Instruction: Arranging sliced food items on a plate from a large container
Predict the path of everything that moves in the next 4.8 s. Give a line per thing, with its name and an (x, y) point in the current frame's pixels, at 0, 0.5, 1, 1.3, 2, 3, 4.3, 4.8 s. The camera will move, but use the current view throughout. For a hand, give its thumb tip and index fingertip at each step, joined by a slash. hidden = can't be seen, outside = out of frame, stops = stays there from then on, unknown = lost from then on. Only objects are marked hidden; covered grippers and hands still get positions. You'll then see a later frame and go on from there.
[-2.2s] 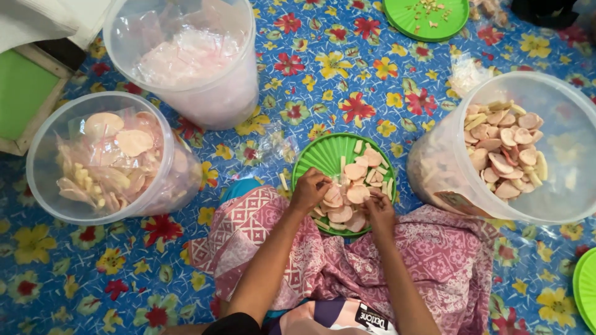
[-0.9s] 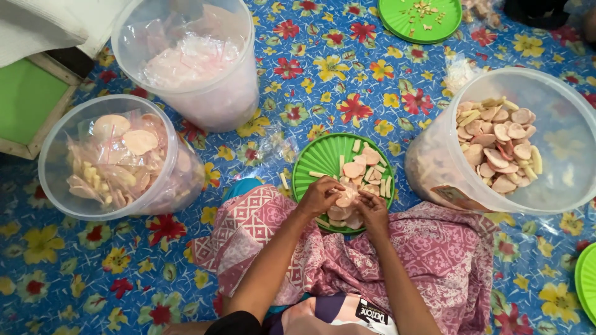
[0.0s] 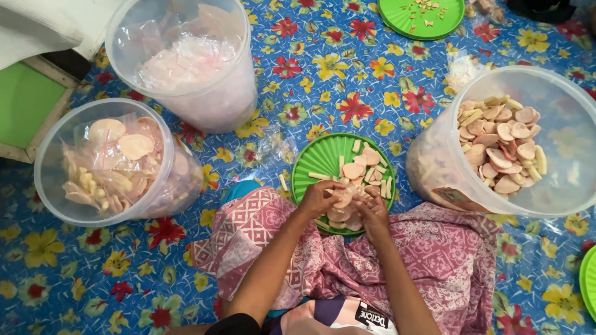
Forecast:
small clear bag of crackers: (345, 198) (328, 183) (327, 182) (336, 191) (345, 197) (344, 193) (344, 201) (339, 211)
round pink cracker slice: (353, 170) (353, 169) (354, 177) (358, 193) (355, 198) (349, 192) hidden hidden
left hand: (341, 199)/(345, 184) (324, 178)/(324, 166) (324, 177)/(325, 165) (329, 184)/(331, 173) (338, 198)/(342, 182) (335, 185)/(344, 173) (336, 206)/(337, 185) (344, 201)/(343, 196)
right hand: (356, 202)/(366, 189) (358, 172)/(361, 159) (360, 179)/(360, 168) (363, 195)/(370, 186) (361, 199)/(367, 191) (364, 193)/(366, 192) (356, 203)/(356, 198) (346, 204)/(346, 204)

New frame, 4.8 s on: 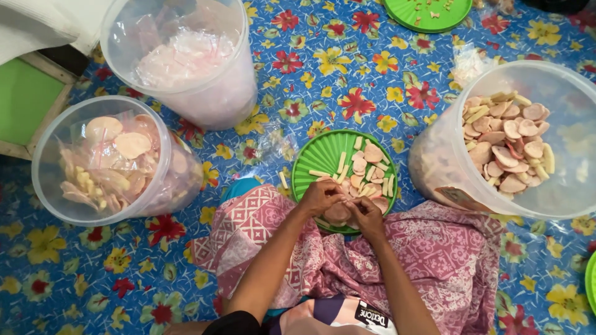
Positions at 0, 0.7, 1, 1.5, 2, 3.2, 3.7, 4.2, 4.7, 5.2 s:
small clear bag of crackers: (339, 208) (336, 203) (310, 183) (32, 194) (92, 187) (79, 179) stops
small clear bag of crackers: hidden hidden hidden hidden hidden (278, 144) (273, 133) (267, 143) (265, 148) (323, 191)
left hand: (344, 199)/(343, 194) (339, 188)/(334, 191) (298, 168)/(299, 170) (3, 181)/(8, 178) (59, 172)/(51, 169) (274, 143)/(272, 145) (263, 143)/(262, 143) (250, 140)/(248, 138) (239, 138)/(240, 136) (321, 175)/(325, 172)
right hand: (346, 203)/(346, 202) (351, 199)/(353, 204) (362, 196)/(356, 204) (354, 197)/(351, 207) (356, 195)/(352, 199) (357, 194)/(354, 198) (358, 196)/(355, 200) (359, 198)/(356, 202) (359, 197)/(355, 200) (359, 193)/(354, 192)

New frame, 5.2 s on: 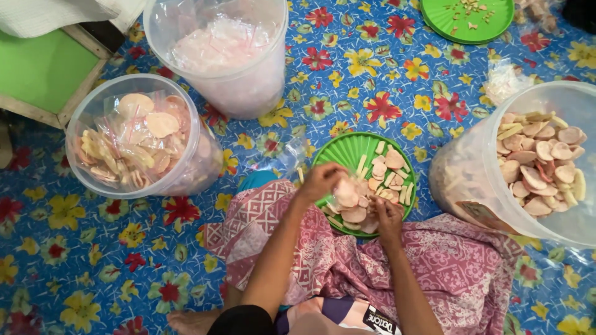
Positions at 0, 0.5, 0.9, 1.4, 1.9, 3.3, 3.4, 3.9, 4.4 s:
small clear bag of crackers: (343, 192) (349, 214) (353, 209) (356, 215) (358, 214) (356, 204) (356, 202) (356, 207) (354, 193)
left hand: (342, 176)/(347, 173) (357, 198)/(355, 197) (353, 206)/(354, 194) (368, 203)/(365, 198) (366, 202)/(360, 199) (349, 197)/(354, 187) (347, 195)/(355, 186) (361, 210)/(363, 193) (351, 190)/(349, 181)
right hand: (377, 199)/(372, 196) (361, 213)/(360, 207) (369, 208)/(368, 207) (363, 205)/(366, 204) (364, 205)/(367, 205) (364, 207)/(370, 198) (367, 207)/(372, 197) (362, 206)/(363, 205) (398, 208)/(401, 197)

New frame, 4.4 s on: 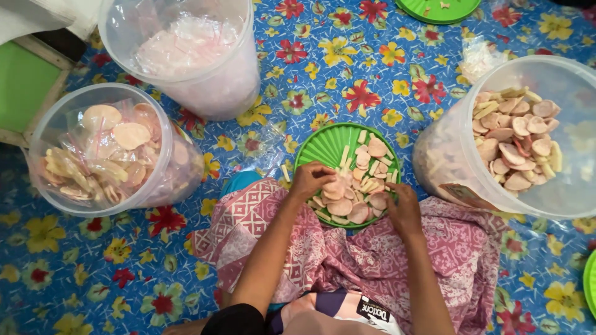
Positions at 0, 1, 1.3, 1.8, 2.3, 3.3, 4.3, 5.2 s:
small clear bag of crackers: (339, 184) (340, 189) (341, 190) (342, 189) (344, 188) (346, 188) (346, 193) (349, 193)
round pink cracker slice: (379, 200) (355, 192) (355, 192) (356, 189) (354, 188) hidden hidden hidden
left hand: (336, 182)/(334, 173) (339, 188)/(339, 180) (339, 189)/(339, 181) (340, 185)/(340, 177) (347, 193)/(348, 170) (350, 189)/(347, 171) (345, 183)/(344, 179) (340, 195)/(340, 187)
right hand: (385, 195)/(386, 184) (362, 191)/(366, 184) (362, 191)/(367, 184) (362, 188)/(366, 181) (362, 188)/(367, 181) (350, 199)/(357, 183) (361, 188)/(357, 184) (365, 189)/(369, 187)

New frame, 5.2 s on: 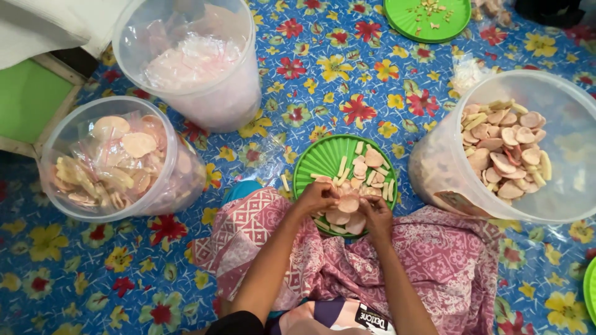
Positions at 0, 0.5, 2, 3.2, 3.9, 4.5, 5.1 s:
small clear bag of crackers: (347, 202) (341, 213) (93, 166) (83, 163) stops
small clear plastic bag: hidden hidden hidden (269, 154) (338, 200) (360, 202) (351, 201)
small clear plastic bag: hidden hidden hidden hidden (331, 201) (311, 178) (285, 159)
left hand: (339, 204)/(338, 196) (346, 202)/(344, 199) (115, 157)/(111, 151) (267, 161)/(261, 149) (332, 201)/(337, 175) (309, 183)/(304, 166) (338, 198)/(329, 173)
right hand: (363, 198)/(366, 196) (348, 211)/(352, 200) (365, 199)/(363, 201) (362, 200)/(359, 200) (355, 202)/(358, 196) (374, 200)/(373, 200) (366, 201)/(366, 202)

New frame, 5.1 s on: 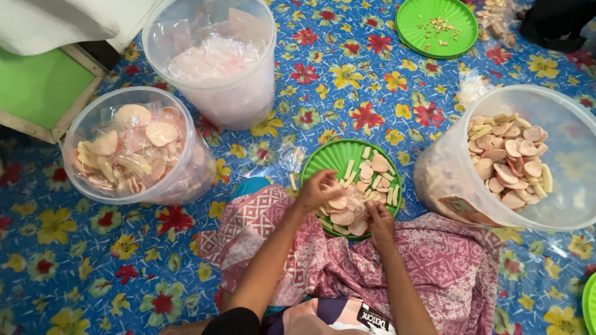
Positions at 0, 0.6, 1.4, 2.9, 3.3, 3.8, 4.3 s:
left hand: (343, 196)/(336, 173) (340, 179)/(339, 179) (358, 204)/(355, 199) (355, 201)/(352, 201) (352, 199)/(349, 198) (353, 200)/(347, 200) (343, 194)/(346, 188)
right hand: (370, 203)/(369, 205) (355, 204)/(354, 202) (354, 207)/(354, 205) (356, 205)/(355, 204) (360, 204)/(359, 203) (358, 207)/(354, 202) (356, 210)/(358, 199)

